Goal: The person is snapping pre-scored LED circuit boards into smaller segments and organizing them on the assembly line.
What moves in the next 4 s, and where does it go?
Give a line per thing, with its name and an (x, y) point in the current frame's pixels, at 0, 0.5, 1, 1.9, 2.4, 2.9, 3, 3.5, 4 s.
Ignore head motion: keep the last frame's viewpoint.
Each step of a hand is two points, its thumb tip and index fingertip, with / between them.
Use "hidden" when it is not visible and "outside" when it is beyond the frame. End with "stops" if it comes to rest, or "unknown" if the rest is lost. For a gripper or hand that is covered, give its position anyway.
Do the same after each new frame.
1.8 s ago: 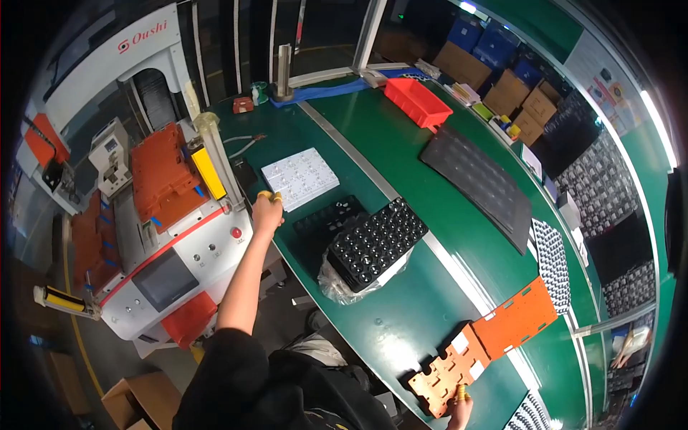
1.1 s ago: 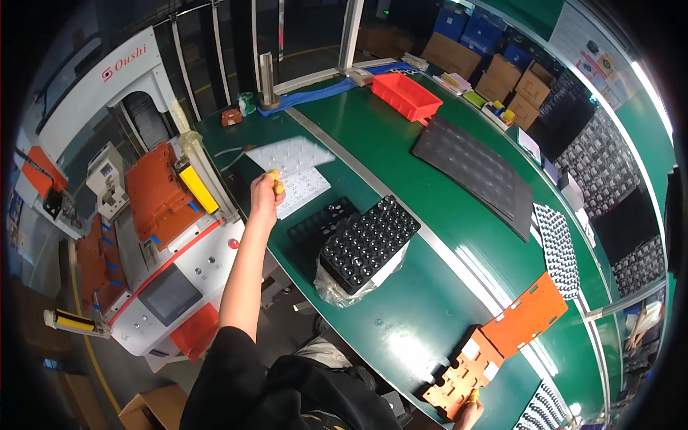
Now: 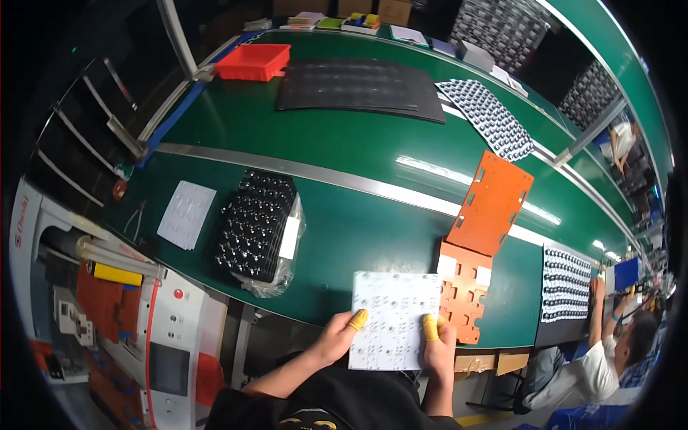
white LED circuit board panel: (394, 320) (387, 337) (375, 312) (365, 292) (364, 297) (362, 288) (360, 286) (360, 278) hidden
left hand: (363, 316)/(373, 319) (339, 326)/(357, 317) (339, 291)/(364, 290) (343, 301)/(341, 297) (344, 305)/(347, 310) (343, 292)/(348, 290) (340, 299)/(338, 298) (344, 282)/(333, 286) (343, 293)/(337, 291)
right hand: (426, 317)/(416, 322) (435, 338)/(411, 330) (413, 306)/(389, 301) (382, 309)/(389, 302) (380, 317)/(378, 306) (383, 304)/(376, 298) (382, 308)/(388, 303) (379, 295)/(384, 296) (384, 295)/(394, 303)

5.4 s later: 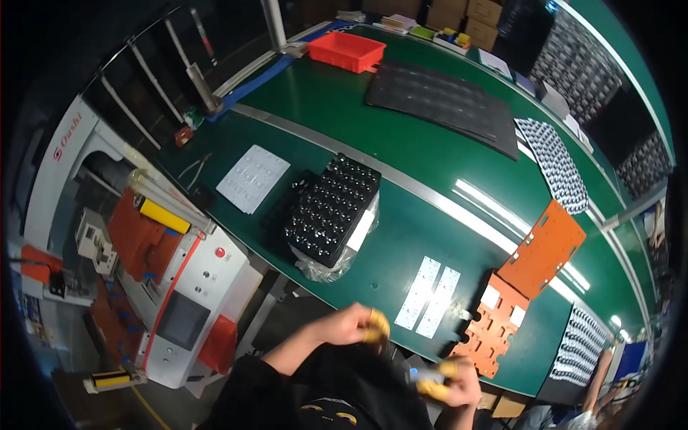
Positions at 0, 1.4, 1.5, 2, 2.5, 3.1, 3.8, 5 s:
white LED board strip: (404, 361) (385, 271) (382, 279) (375, 278) hidden hidden hidden hidden
small white LED board square: hidden hidden hidden hidden (372, 297) (361, 294) (357, 303) (432, 322)
left hand: (376, 336)/(383, 332) (369, 294)/(377, 290) (367, 297)/(374, 292) (375, 320)/(369, 295) (366, 310)/(368, 291) (364, 307)/(350, 286) (355, 308)/(354, 295) (416, 338)/(424, 316)
right hand: (423, 381)/(428, 378) (404, 253)/(407, 243) (402, 256)/(410, 243) (391, 275)/(392, 257) (395, 269)/(397, 256) (384, 253)/(387, 238) (326, 188)/(336, 183) (425, 338)/(436, 329)

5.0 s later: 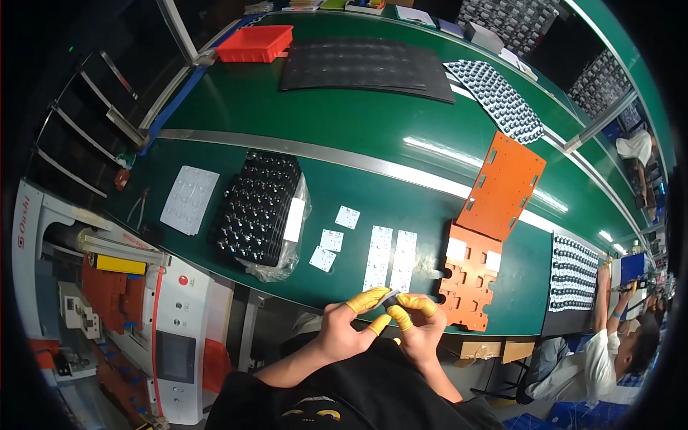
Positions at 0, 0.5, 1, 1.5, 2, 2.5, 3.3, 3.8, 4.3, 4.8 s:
small white LED board square: (388, 296) (420, 313) (450, 276) stops
small white LED board square: (323, 258) (323, 258) (323, 258) (323, 258) (321, 257) (319, 302) (340, 287) (374, 292) (388, 295) (410, 322)
small black lens: (391, 304) (415, 325) hidden hidden hidden hidden hidden hidden hidden hidden
small black lens: hidden hidden hidden hidden hidden hidden (354, 303) (381, 301) (385, 299) (409, 330)
left hand: (380, 314)/(381, 290) (410, 335)/(419, 314) (434, 283)/(430, 279) (438, 275)/(433, 278) (355, 280)/(350, 261) (317, 315)/(320, 303) (336, 304)/(326, 274) (362, 305)/(363, 278) (377, 306)/(383, 288) (392, 332)/(400, 316)
right hand: (390, 311)/(399, 299) (423, 318)/(415, 321) (436, 303)/(446, 289) (441, 295)/(446, 281) (440, 267)/(444, 261) (268, 170)/(265, 147) (352, 315)/(359, 300) (378, 311)/(389, 302) (387, 307)/(395, 294) (426, 317)/(400, 322)

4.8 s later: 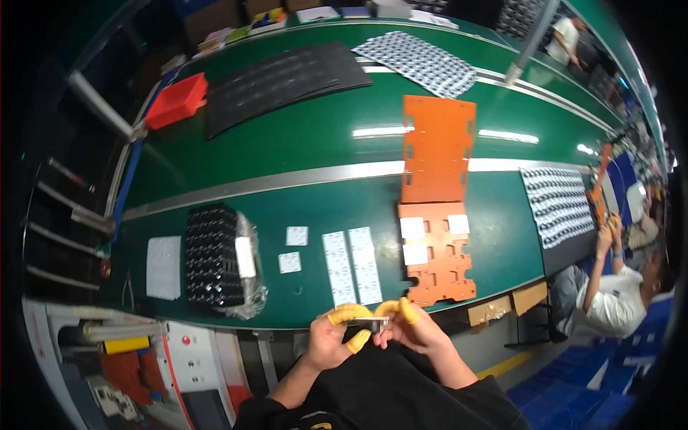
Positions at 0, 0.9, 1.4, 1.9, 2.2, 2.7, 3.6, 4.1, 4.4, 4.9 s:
small white LED board square: (373, 319) (460, 250) (458, 247) (470, 242) (462, 249) stops
small white LED board square: (289, 262) (289, 262) (289, 262) (289, 262) (289, 262) (289, 262) (315, 295) (324, 305) (333, 303) (339, 308)
empty black plastic tray: (213, 257) (211, 247) (159, 262) (195, 277) (191, 284) stops
small black lens: hidden hidden hidden hidden hidden hidden (345, 300) (355, 305) stops
left hand: (365, 332)/(367, 315) (236, 277)/(203, 259) (183, 278)/(155, 267) (223, 302)/(196, 286) (217, 308)/(198, 301) (322, 305)/(307, 296) (324, 297)/(318, 277) (337, 311)/(332, 294) (343, 311)/(340, 293) (344, 316)/(347, 294)
right hand: (396, 307)/(374, 319) (466, 250)/(468, 256) (465, 250)/(464, 252) (477, 243)/(484, 234) (357, 270)/(351, 254) (240, 300)/(231, 283) (344, 312)/(347, 295) (355, 315)/(362, 302) (363, 313)/(367, 302) (365, 310)/(364, 301)

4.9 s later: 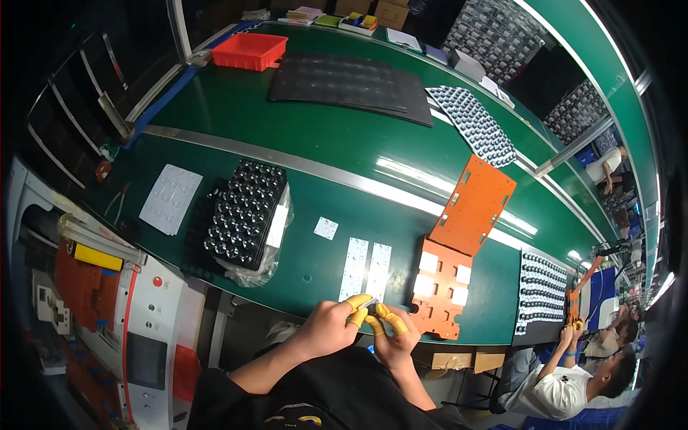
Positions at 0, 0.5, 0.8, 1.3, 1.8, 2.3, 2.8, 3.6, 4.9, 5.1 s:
small white LED board square: (368, 305) (376, 304) (380, 307) (372, 309) (398, 354) (450, 320) (452, 319) stops
small white LED board square: (326, 228) (326, 228) (326, 228) (326, 228) (326, 228) (325, 229) (321, 251) (287, 317) (364, 304) (367, 306)
left hand: (356, 315)/(366, 296) (360, 316)/(370, 296) (364, 320)/(373, 304) (375, 321)/(376, 298) (378, 343)/(404, 343) (330, 239)/(323, 217) (324, 253)/(314, 238) (291, 317)/(290, 304) (352, 315)/(358, 295) (355, 317)/(363, 297)
right hand: (373, 317)/(380, 308) (374, 323)/(385, 317) (376, 325)/(389, 317) (383, 325)/(386, 310) (403, 345)/(391, 345) (455, 323)/(452, 327) (458, 322)/(471, 316) (258, 256)/(254, 237) (362, 325)/(374, 315) (366, 324)/(376, 316)

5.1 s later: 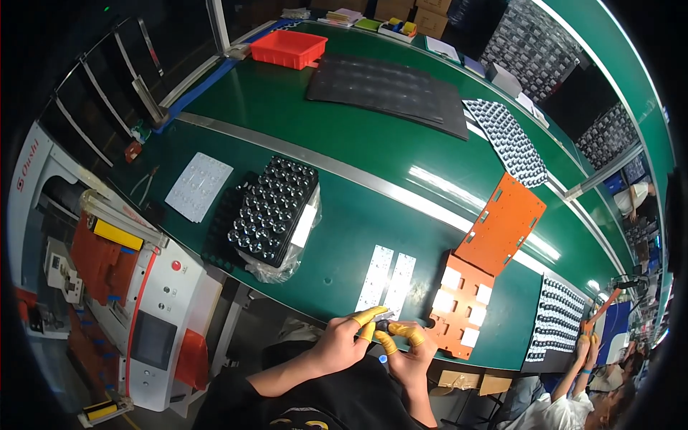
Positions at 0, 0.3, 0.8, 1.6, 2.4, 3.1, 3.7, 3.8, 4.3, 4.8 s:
white LED board strip: (374, 279) (374, 279) (374, 279) (374, 279) (374, 279) (374, 279) (359, 262) (358, 267) stops
white LED board strip: (398, 286) (398, 286) (398, 286) (398, 286) (398, 286) (398, 286) (367, 273) (369, 274) (371, 305) (409, 350)
small white LED board square: (384, 316) (396, 319) (413, 340) (431, 322) (433, 324) hidden hidden hidden hidden hidden
orange hinged fixture: (475, 266) (475, 266) (475, 266) (475, 266) (475, 268) (454, 308) (477, 305) (491, 306) (513, 307) (513, 307)
left hand: (371, 326)/(381, 307) (381, 336)/(388, 315) (401, 354)/(410, 336) (417, 328)/(410, 335) (379, 337)/(383, 330) (375, 335)/(388, 323) (344, 318)/(354, 305) (343, 321)/(352, 307) (340, 336)/(349, 328) (342, 360)/(351, 351)
right hand: (380, 334)/(391, 328) (386, 330)/(396, 326) (407, 347)/(404, 347) (413, 343)/(428, 329) (530, 256)/(514, 251) (467, 336)/(484, 329) (446, 320)/(467, 298) (462, 320)/(481, 300) (382, 287)/(401, 273) (416, 339)/(404, 340)

